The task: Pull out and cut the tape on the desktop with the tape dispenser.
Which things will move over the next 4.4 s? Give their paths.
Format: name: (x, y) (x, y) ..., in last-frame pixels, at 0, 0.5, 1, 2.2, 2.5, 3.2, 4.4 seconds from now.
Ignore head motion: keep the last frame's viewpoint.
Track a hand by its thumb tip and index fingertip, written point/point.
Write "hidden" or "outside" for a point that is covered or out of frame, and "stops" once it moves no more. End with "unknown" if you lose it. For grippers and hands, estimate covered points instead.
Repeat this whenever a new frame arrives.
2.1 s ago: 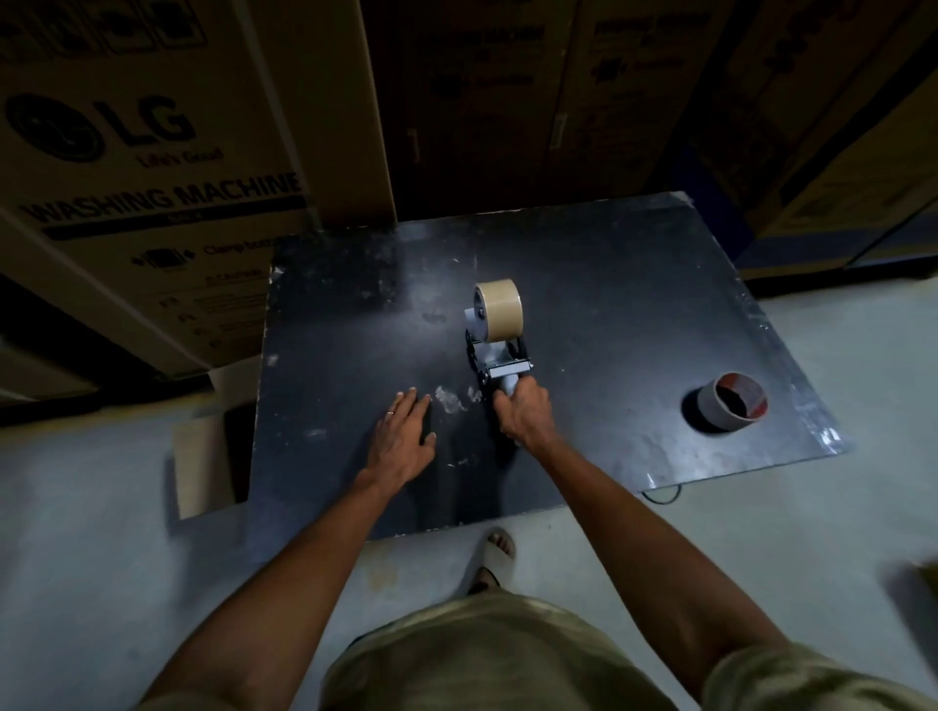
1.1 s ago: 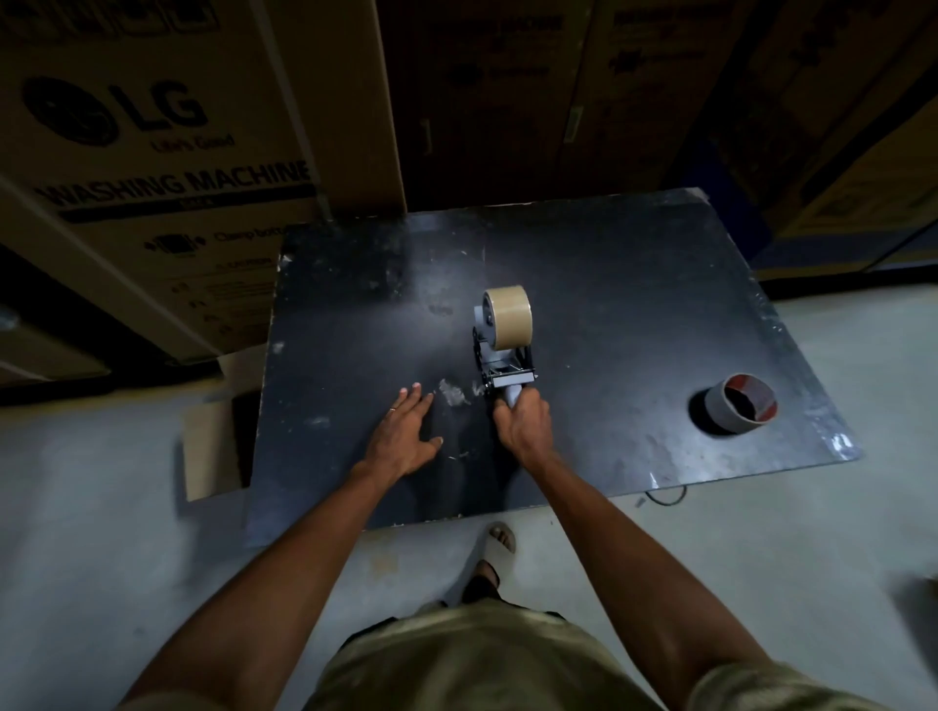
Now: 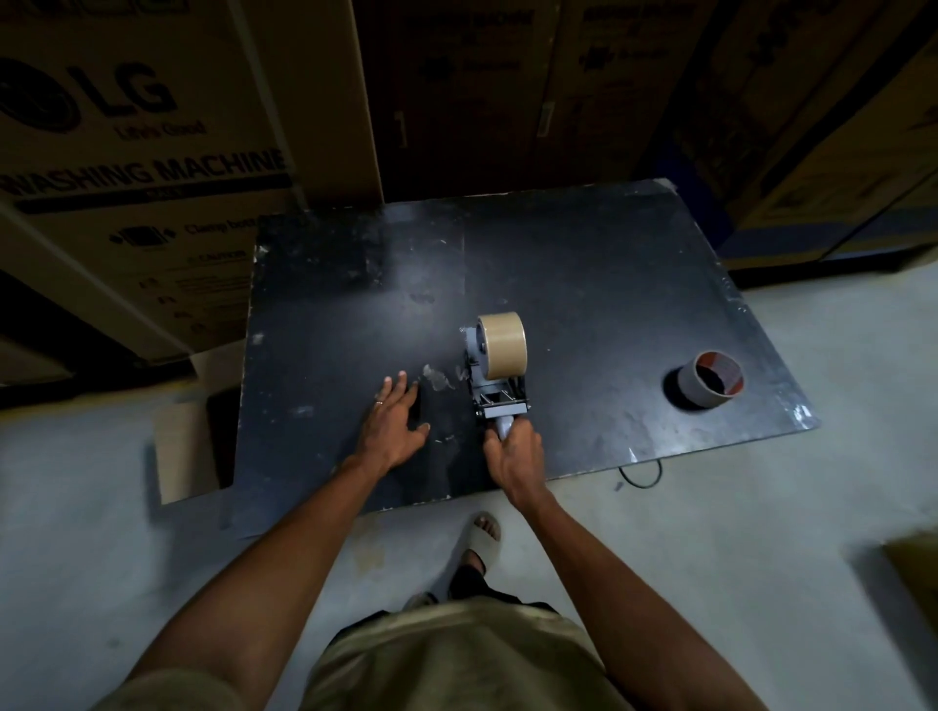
grey tape dispenser with tan tape roll: (500, 375) (508, 410) (518, 453) (528, 505) (525, 512) (530, 518) (587, 514)
left hand: (426, 427)/(410, 380) (438, 441)/(430, 395) (444, 456)/(439, 415) (466, 501)/(490, 441) (462, 498)/(491, 444) (470, 499)/(496, 445) (472, 508)/(479, 428)
right hand: (488, 434)/(501, 434) (496, 471)/(510, 479) (512, 516)/(519, 522) (515, 565)/(520, 582) (517, 575)/(515, 594) (520, 592)/(519, 611) (563, 577)/(571, 585)

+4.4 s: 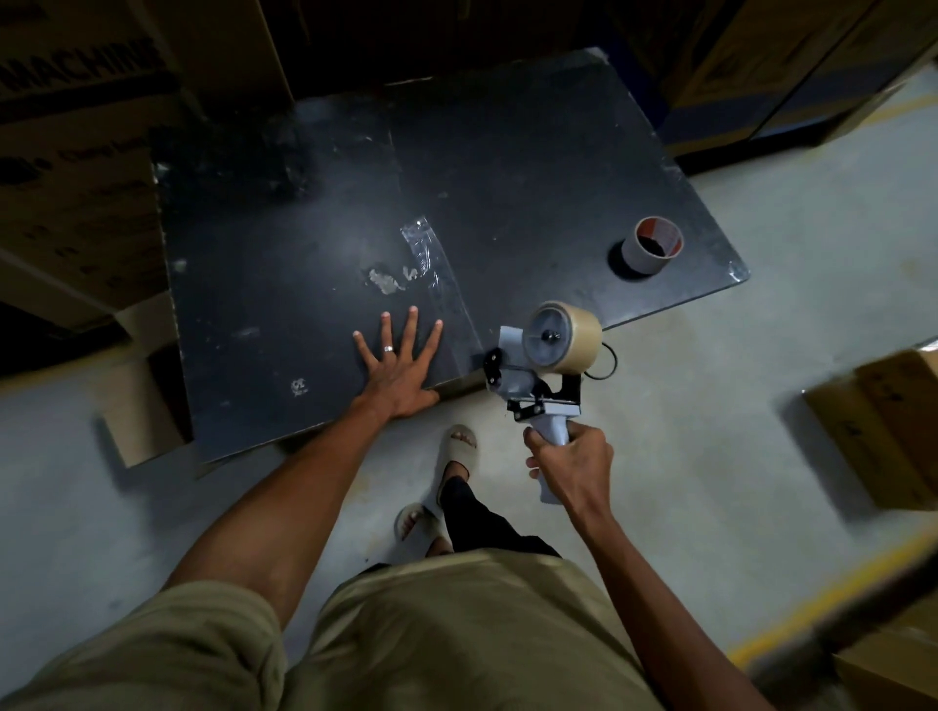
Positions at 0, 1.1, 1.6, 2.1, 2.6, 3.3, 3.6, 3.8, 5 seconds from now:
grey tape dispenser with tan tape roll: (545, 377) (518, 277) (518, 262) (521, 264) (530, 265) (535, 256) (523, 230) (513, 205) (466, 134)
left hand: (439, 398)/(434, 322) (441, 272)/(450, 242) (440, 256)/(436, 229) (445, 267)/(445, 238) (451, 270)/(458, 231) (452, 244)/(446, 211) (445, 235)/(442, 204) (439, 210)/(435, 179) (389, 131)/(391, 122)
right hand: (529, 435)/(537, 441) (509, 323)/(504, 327) (507, 307)/(503, 316) (511, 312)/(507, 320) (516, 313)/(514, 319) (519, 294)/(513, 300) (511, 268)/(503, 276) (503, 244)/(496, 251) (469, 171)/(466, 168)

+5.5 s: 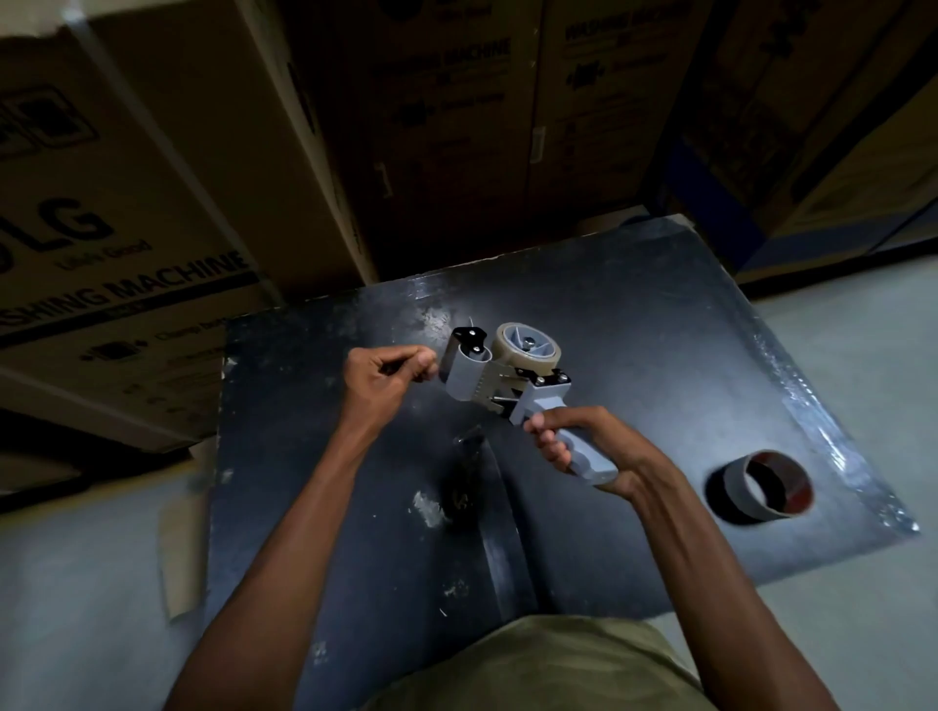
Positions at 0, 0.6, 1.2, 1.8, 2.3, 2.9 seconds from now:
grey tape dispenser with tan tape roll: (517, 381) (509, 392) (500, 405) (507, 340) (508, 304) (503, 306)
left hand: (427, 357)/(430, 344) (415, 362)/(419, 356) (430, 372)/(438, 361) (402, 370)/(404, 363) (417, 361)/(422, 353) (427, 376)/(432, 366)
right hand: (532, 426)/(530, 428) (544, 445)/(535, 450) (552, 456)/(540, 462) (515, 385)/(513, 384) (506, 348)/(504, 348) (495, 350)/(504, 354)

